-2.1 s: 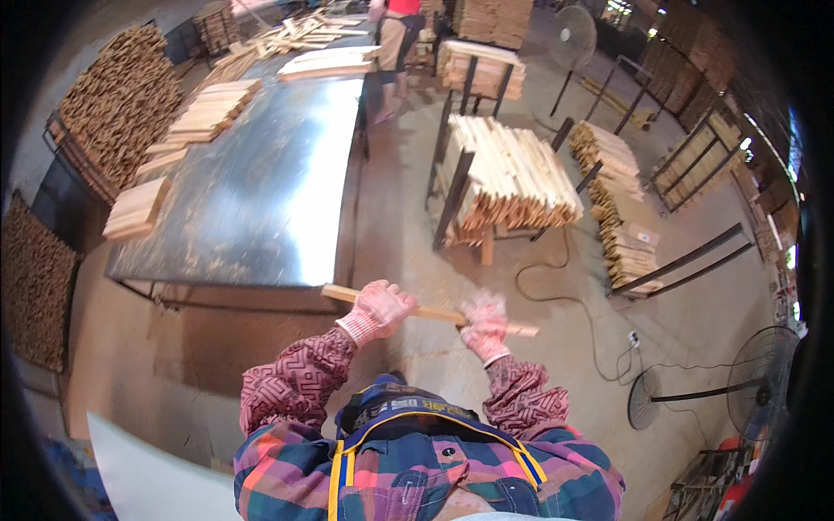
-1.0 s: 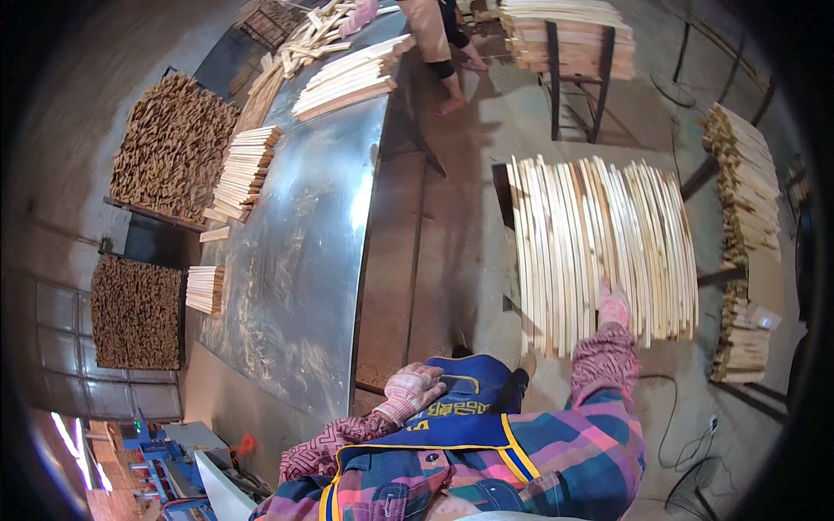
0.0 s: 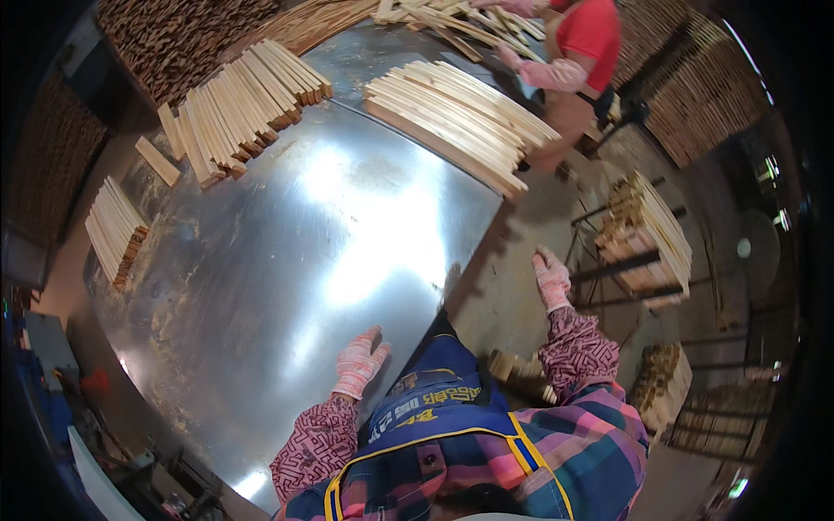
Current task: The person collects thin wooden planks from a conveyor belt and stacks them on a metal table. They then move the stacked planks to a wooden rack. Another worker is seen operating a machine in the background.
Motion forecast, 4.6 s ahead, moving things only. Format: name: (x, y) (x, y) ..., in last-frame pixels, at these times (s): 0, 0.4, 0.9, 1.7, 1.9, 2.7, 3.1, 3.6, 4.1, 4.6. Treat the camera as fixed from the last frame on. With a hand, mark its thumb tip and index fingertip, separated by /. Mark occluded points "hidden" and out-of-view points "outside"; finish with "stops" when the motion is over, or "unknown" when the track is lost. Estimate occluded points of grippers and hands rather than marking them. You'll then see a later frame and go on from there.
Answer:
bundle of pale wooden planks: (453, 124) (447, 132) (444, 143) (270, 339) (253, 357) (265, 359) (271, 370) (269, 449) (177, 496) (149, 505)
wide knotted wooden plank: (480, 104) (452, 99) (449, 115) (306, 301) (274, 351) (269, 356) (281, 355) (274, 437) (162, 497) (145, 513)
left hand: (388, 346)/(376, 329) (449, 221)/(422, 203) (460, 193)/(422, 183) (278, 433)/(266, 422) (249, 438)/(226, 426) (218, 401)/(206, 390) (231, 400)/(224, 391) (267, 490)/(253, 469) outside outside
right hand: (535, 256)/(539, 246) (497, 97)/(505, 86) (493, 114)/(490, 111) (306, 328)/(332, 330) (286, 357)/(315, 357) (305, 317)/(315, 299) (300, 355)/(309, 348) (286, 457)/(286, 439) (171, 503)/(174, 493) (145, 520)/(156, 513)

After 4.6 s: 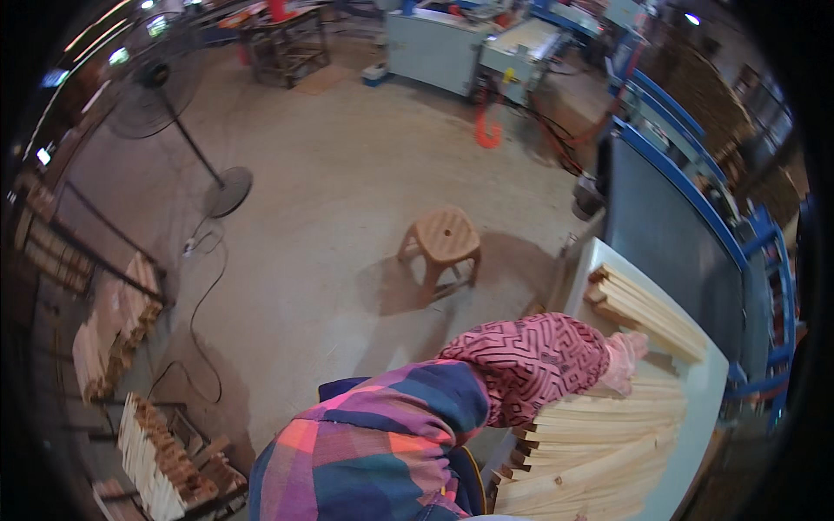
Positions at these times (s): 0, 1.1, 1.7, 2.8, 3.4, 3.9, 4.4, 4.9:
bundle of pale wooden planks: (593, 449) (557, 473) (581, 464) stops
wide knotted wooden plank: (597, 473) (538, 502) (540, 504) (181, 489) (140, 481) hidden hidden hidden
bundle of brown-streaked wooden planks: (156, 449) (156, 449) (156, 449) (156, 449) (156, 449) (156, 449) (156, 449) (173, 494)
left hand: (620, 396)/(636, 368) (623, 397)/(627, 383) (575, 313)/(589, 309) (177, 492)/(177, 504) (149, 476)/(162, 486) (150, 471)/(165, 480) (161, 484)/(178, 493) (174, 482)/(189, 498)
right hand: (581, 513)/(560, 497) outside (526, 491)/(535, 507) (145, 469)/(139, 481) (142, 456)/(137, 448) (144, 472)/(147, 473) (146, 485)/(155, 480) (148, 472)/(149, 468)

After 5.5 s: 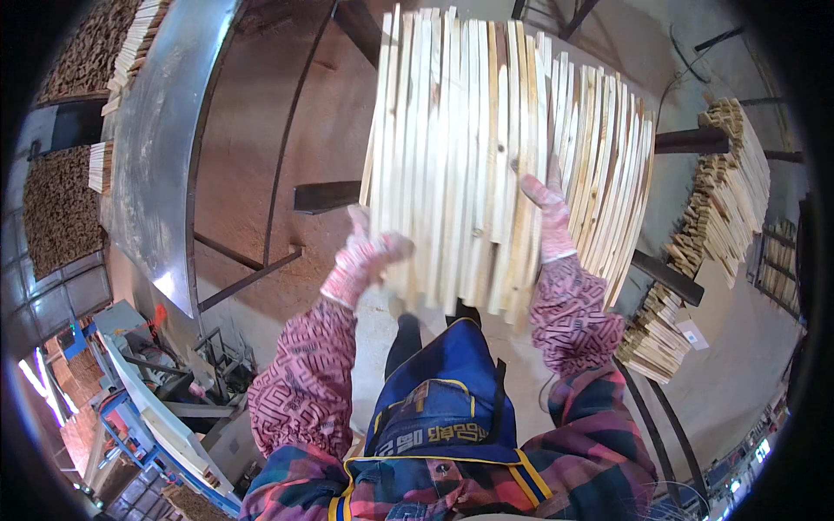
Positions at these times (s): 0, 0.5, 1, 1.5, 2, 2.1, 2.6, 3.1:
bundle of brown-streaked wooden planks: (456, 163) (464, 280) (352, 393) (158, 428) (178, 416) (197, 411) (208, 415) (201, 393)
left hand: (402, 245)/(366, 216) (410, 315)/(416, 290) (323, 455)/(300, 403) outside/(205, 486) (256, 478)/(228, 456) (270, 471)/(244, 447) (257, 466)/(246, 452) (206, 434)/(191, 433)
right hand: (534, 176)/(543, 155) (531, 319)/(512, 299) (464, 429)/(445, 396) (226, 444)/(199, 410) (174, 401)/(162, 381) (212, 414)/(188, 384) (186, 425)/(152, 374) (184, 391)/(182, 372)

